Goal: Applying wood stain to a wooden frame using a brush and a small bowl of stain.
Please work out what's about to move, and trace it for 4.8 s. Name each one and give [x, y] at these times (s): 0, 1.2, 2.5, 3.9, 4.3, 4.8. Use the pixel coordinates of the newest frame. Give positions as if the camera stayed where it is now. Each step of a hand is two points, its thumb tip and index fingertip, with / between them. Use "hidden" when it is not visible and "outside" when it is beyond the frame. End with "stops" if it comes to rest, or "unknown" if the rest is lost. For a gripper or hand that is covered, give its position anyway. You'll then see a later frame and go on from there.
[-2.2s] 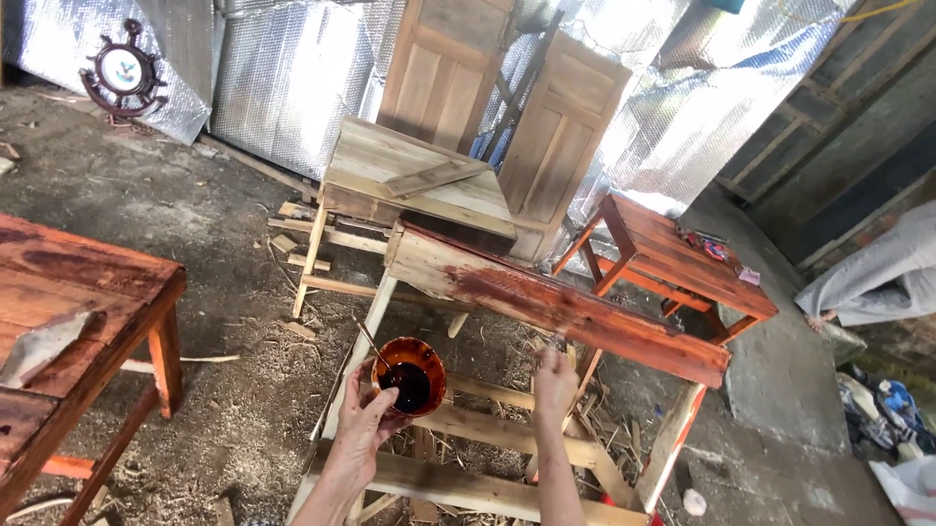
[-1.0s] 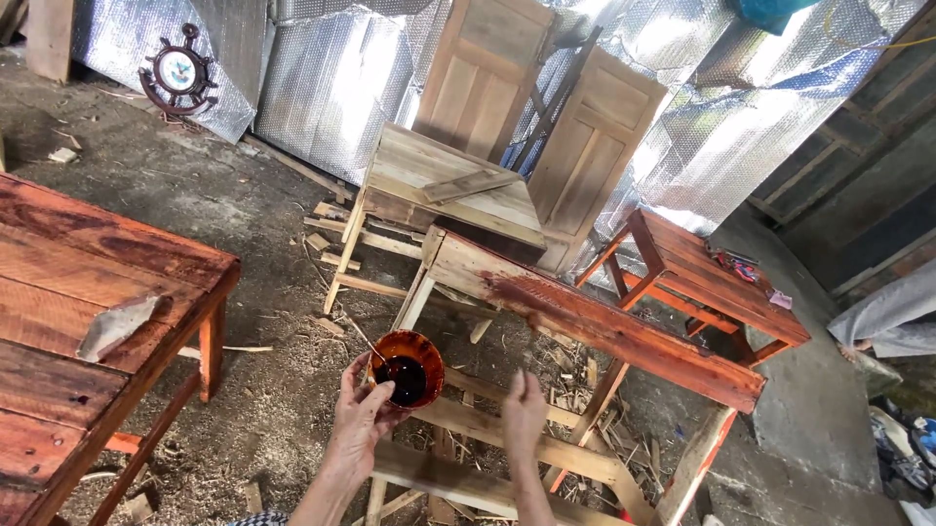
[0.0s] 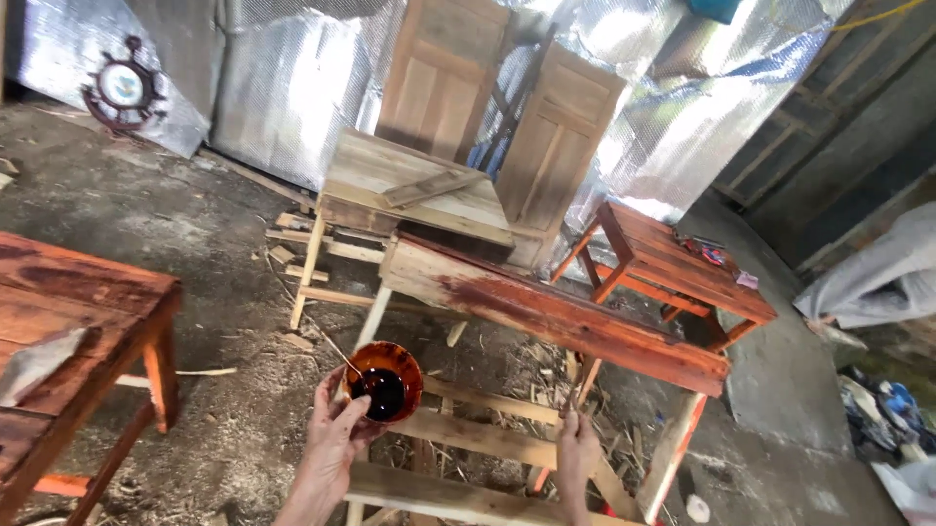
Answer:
small orange bowl of stain with a spoon in it: [383, 381] [351, 391] [291, 406] [220, 414] [46, 410] [29, 416]
small thin brush: [576, 387] [466, 322] [360, 438] [303, 392] [158, 376] [135, 384]
left hand: [370, 403]/[347, 373] [336, 412]/[312, 382] [276, 429]/[242, 390] [191, 446]/[172, 414] outside outside
right hand: [569, 415]/[556, 415] [466, 349]/[461, 347] [384, 468]/[392, 482] [345, 396]/[353, 396] [210, 379]/[224, 378] [190, 388]/[193, 398]

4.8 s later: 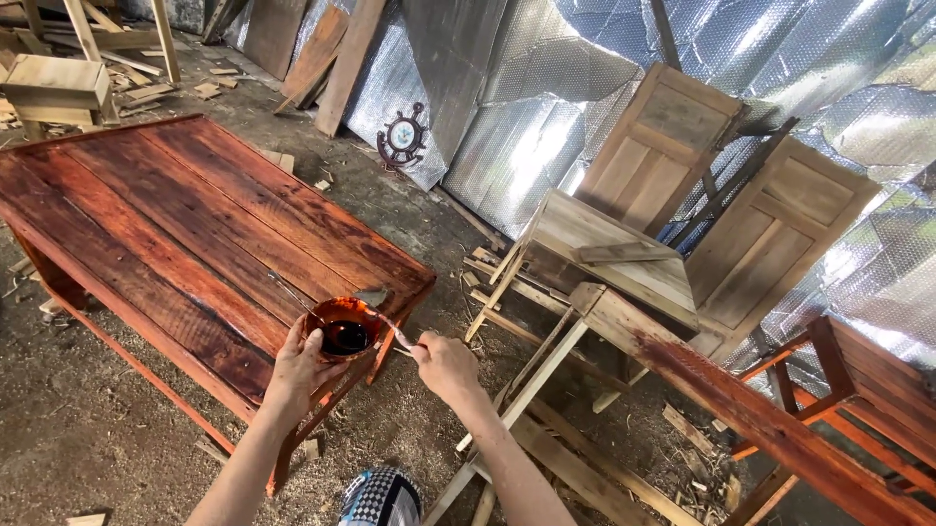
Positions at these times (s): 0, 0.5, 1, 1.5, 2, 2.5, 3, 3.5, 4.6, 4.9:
small thin brush: [395, 332] [394, 338] [593, 359] [650, 358] [630, 366] [634, 366] [637, 358] [600, 320] [638, 343] [614, 343]
left hand: [317, 333]/[301, 315] [305, 325]/[294, 317] [355, 380]/[348, 348] [547, 414]/[513, 376] [539, 410]/[510, 382] [541, 410]/[516, 381] [539, 412]/[521, 383] [529, 409]/[526, 384] [529, 409]/[515, 379] [531, 409]/[517, 380]
right hand: [423, 347]/[421, 356] [412, 359]/[413, 372] [584, 386]/[571, 391] [644, 390]/[632, 390] [626, 389]/[620, 389] [640, 383]/[637, 384] [629, 387]/[625, 384] [606, 357]/[605, 353] [629, 374]/[626, 372] [623, 371]/[623, 370]

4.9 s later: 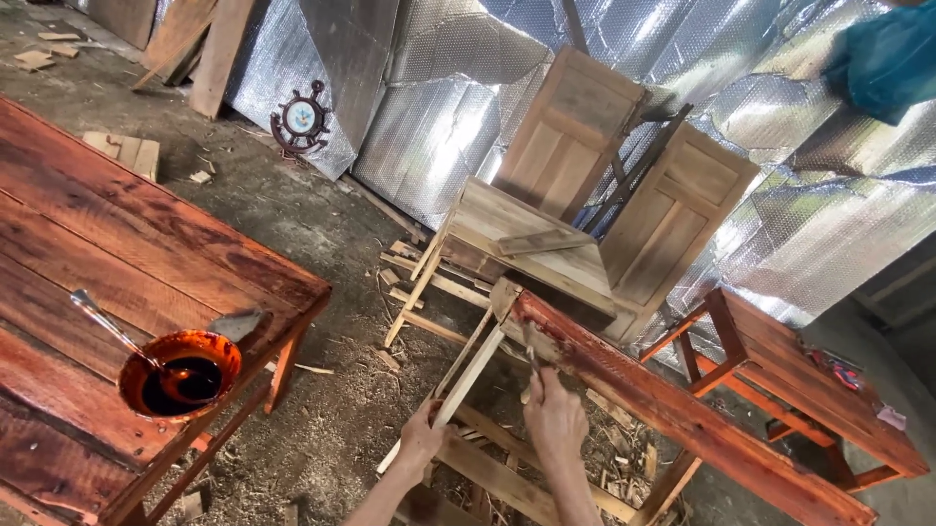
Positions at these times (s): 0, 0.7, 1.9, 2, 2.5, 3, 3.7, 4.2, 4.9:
small thin brush: [531, 351] [527, 355] [581, 412] [546, 390] [548, 390] [513, 348] [563, 403] [526, 403] [538, 394]
right hand: [542, 381]/[542, 378] [527, 387]/[521, 387] [566, 438]/[569, 433] [535, 417]/[535, 411] [540, 415]/[531, 415] [515, 384]/[510, 384] [556, 434]/[551, 434] [518, 429]/[513, 429] [536, 420]/[527, 417]

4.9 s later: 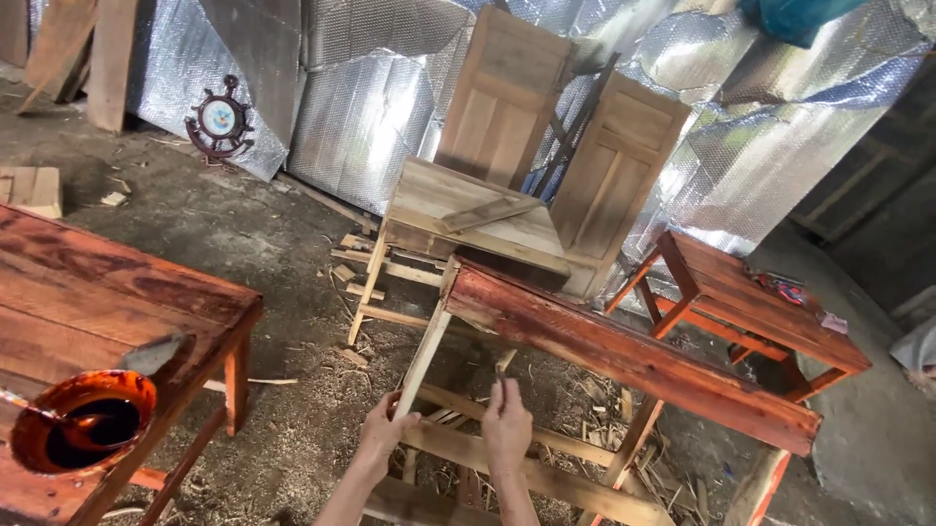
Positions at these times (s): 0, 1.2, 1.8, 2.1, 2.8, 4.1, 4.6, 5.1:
small thin brush: [500, 362] [532, 372] [515, 362] [444, 350] [488, 355] [456, 347] [465, 351] [467, 331]
right hand: [501, 388]/[493, 387] [517, 394]/[513, 385] [494, 387]/[489, 386] [443, 380]/[436, 382] [480, 389]/[465, 394] [462, 383]/[458, 387] [465, 386]/[459, 386] [470, 371]/[463, 370]

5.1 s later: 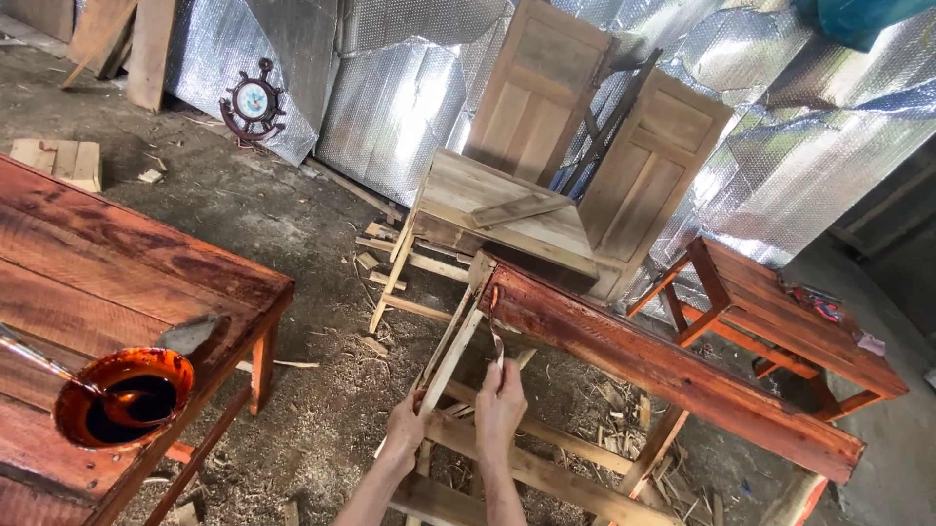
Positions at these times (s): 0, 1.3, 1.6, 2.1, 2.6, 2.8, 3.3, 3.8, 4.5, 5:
small thin brush: [496, 330] [474, 320] [472, 357] [521, 368] [538, 369] [513, 352] [573, 380] [629, 417] [478, 320] [487, 334]
right hand: [497, 371]/[489, 369] [481, 352]/[466, 362] [481, 384]/[467, 401] [509, 389]/[496, 393] [525, 390]/[517, 398] [505, 379]/[496, 386] [547, 402]/[541, 406] [599, 428]/[593, 439] [475, 352]/[462, 361] [487, 356]/[472, 367]

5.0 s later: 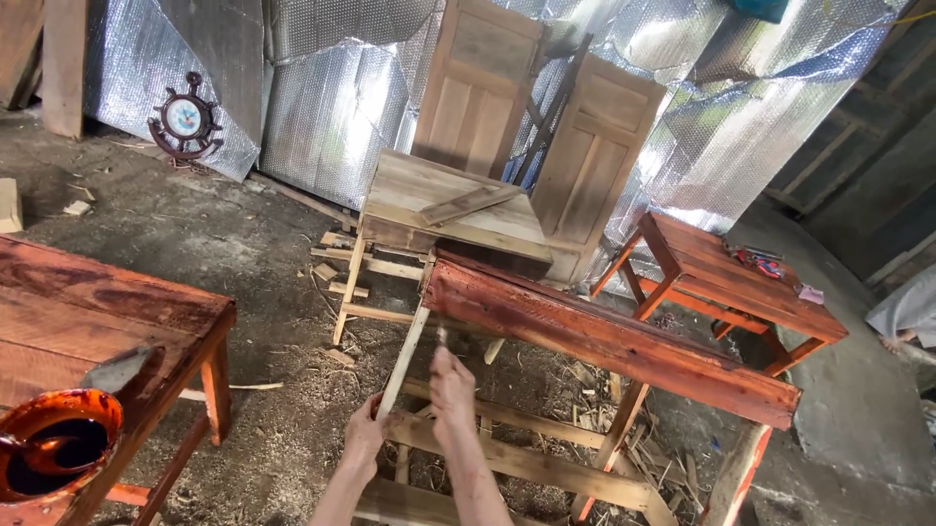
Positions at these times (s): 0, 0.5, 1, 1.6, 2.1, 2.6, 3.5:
small thin brush: [442, 330] [573, 379] [536, 374] [582, 385] [656, 390] [589, 377] [467, 311]
left hand: [397, 418]/[388, 394] [407, 416]/[392, 393] [404, 418]/[387, 394] [406, 416]/[384, 392] [397, 431]/[372, 401] [383, 491]/[364, 439] [377, 509]/[360, 436]
right hand: [444, 352]/[430, 365] [568, 400]/[558, 407] [526, 395]/[525, 411] [571, 400]/[561, 413] [643, 404]/[632, 422] [589, 395]/[567, 402] [464, 338]/[456, 363]

